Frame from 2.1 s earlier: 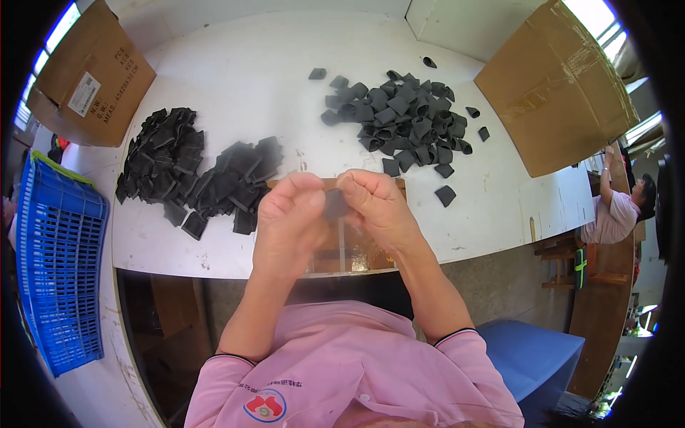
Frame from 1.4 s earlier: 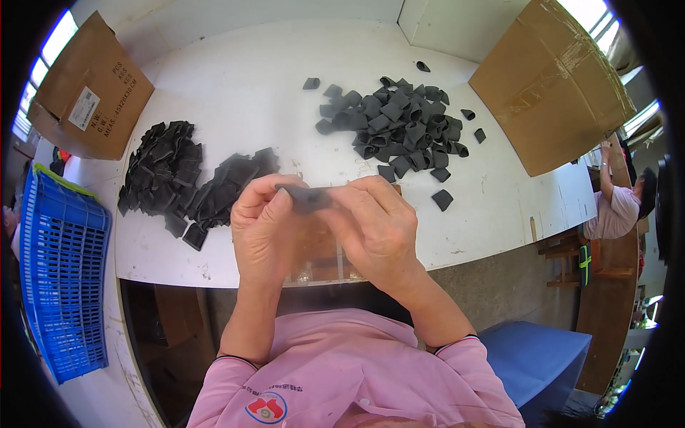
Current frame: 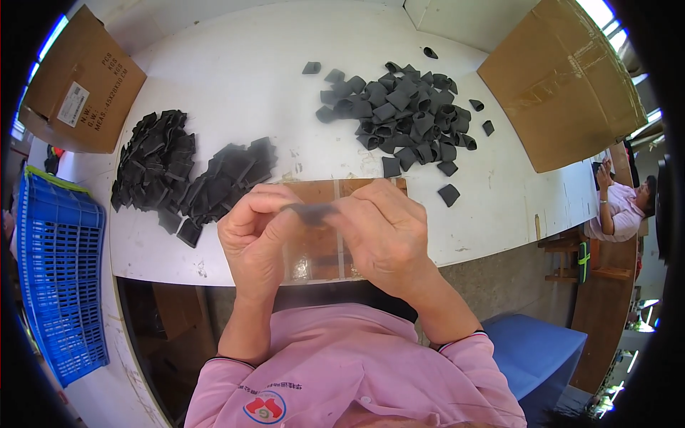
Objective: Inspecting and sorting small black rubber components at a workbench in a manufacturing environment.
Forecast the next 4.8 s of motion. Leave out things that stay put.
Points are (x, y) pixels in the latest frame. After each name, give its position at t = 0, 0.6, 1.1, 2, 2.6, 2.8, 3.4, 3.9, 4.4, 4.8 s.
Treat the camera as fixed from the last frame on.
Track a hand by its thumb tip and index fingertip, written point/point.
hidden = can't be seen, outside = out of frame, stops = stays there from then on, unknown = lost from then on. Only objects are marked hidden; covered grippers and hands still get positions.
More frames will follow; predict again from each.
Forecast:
small black rubber sleeve: (312, 213) (352, 212) (329, 205) (345, 238) (344, 242) (344, 249) hidden hidden hidden hidden
small black rubber sleeve: hidden hidden hidden (264, 213) (264, 213) (264, 213) (296, 233) (322, 250) (331, 251) (325, 258)
left hand: (293, 212)/(292, 210) (325, 206)/(338, 190) (311, 206)/(313, 199) (335, 250)/(334, 248) (333, 258)/(330, 251) (324, 260)/(321, 252) (273, 207)/(264, 206) (313, 251)/(314, 252) (319, 256)/(318, 240) (312, 253)/(306, 233)
right hand: (331, 220)/(345, 212) (333, 217)/(340, 200) (320, 212)/(332, 211) (348, 241)/(336, 259) (356, 253)/(359, 246) (359, 249)/(361, 238) (354, 236)/(349, 235) (328, 258)/(329, 252) (340, 251)/(341, 246) (336, 245)/(335, 259)

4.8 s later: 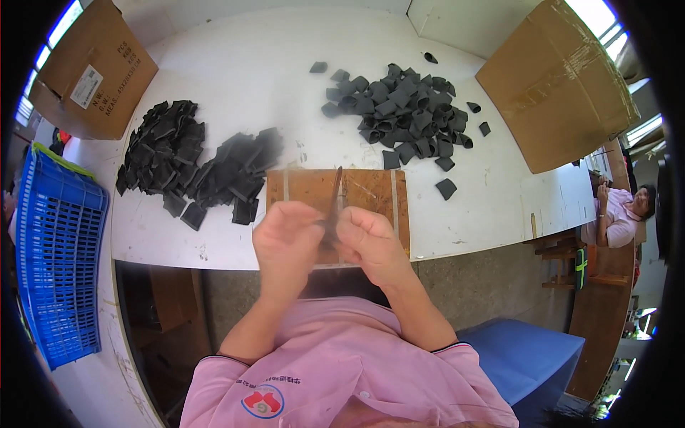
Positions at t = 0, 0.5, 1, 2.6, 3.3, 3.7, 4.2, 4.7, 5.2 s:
small black rubber sleeve: (329, 229) (328, 181) (324, 185) (314, 181) (351, 183) (323, 176) (321, 185) (417, 69) hidden
left hand: (316, 227)/(311, 207) (304, 173)/(319, 152) (301, 175)/(310, 171) (313, 188)/(309, 164) (331, 186)/(337, 166) (296, 177)/(297, 174) (301, 189)/(300, 186) (286, 156)/(279, 147) (275, 139)/(271, 139)
right hand: (339, 218)/(338, 233) (344, 158)/(338, 177) (329, 175)/(326, 188) (328, 167)/(329, 185) (343, 207)/(367, 174) (331, 190)/(341, 170) (337, 193)/(340, 182) (380, 123)/(384, 152) (351, 237)/(361, 253)

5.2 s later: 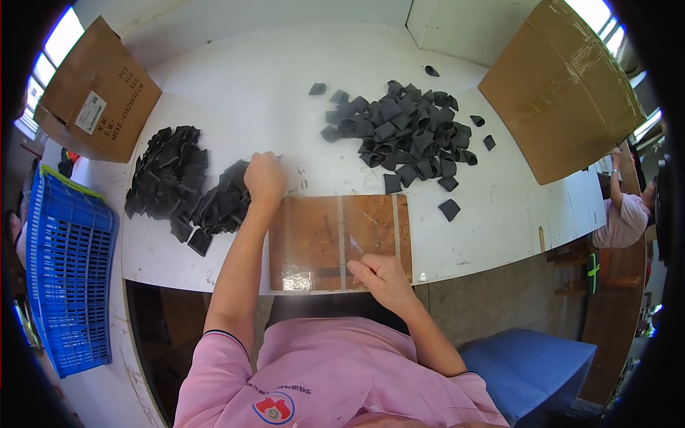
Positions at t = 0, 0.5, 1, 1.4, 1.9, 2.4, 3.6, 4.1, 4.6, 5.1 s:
small black rubber sleeve: hidden (321, 247) (331, 253) (336, 255) (343, 245) (336, 260) (330, 225) (303, 210) (304, 219) (308, 220)
left hand: (276, 165)/(273, 164) (311, 262)/(317, 252) (306, 251)/(309, 243) (321, 256)/(324, 257) (331, 263)/(329, 259) (324, 257)/(326, 246) (315, 219)/(310, 184) (272, 202)/(281, 198) (275, 217)/(281, 218) (277, 227)/(272, 206)
right hand: (352, 265)/(363, 278) (332, 244)/(326, 253) (344, 240)/(338, 245) (346, 249)/(341, 252) (344, 264)/(345, 256) (348, 248)/(341, 255) (337, 218)/(351, 193) (321, 229)/(332, 211) (330, 226)/(338, 222) (341, 206)/(343, 204)

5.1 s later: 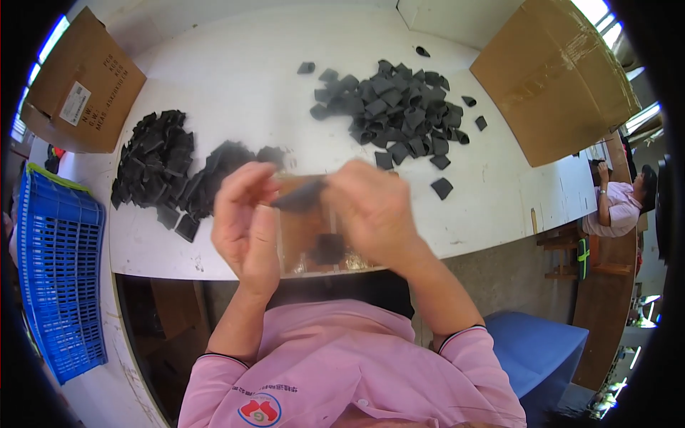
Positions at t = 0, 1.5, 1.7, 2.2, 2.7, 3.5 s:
small black rubber sleeve: (330, 248) (332, 237) (329, 237) (327, 240) (313, 200) (299, 192)
left hand: (267, 204)/(261, 182) (329, 249)/(326, 252) (323, 241)/(322, 239) (313, 235)/(314, 224) (291, 182)/(303, 168) (268, 188)/(276, 183)
right hand: (334, 180)/(337, 177) (336, 256)/(339, 242) (338, 247)/(338, 239) (341, 227)/(340, 237) (315, 167)/(319, 195) (317, 199)/(323, 188)

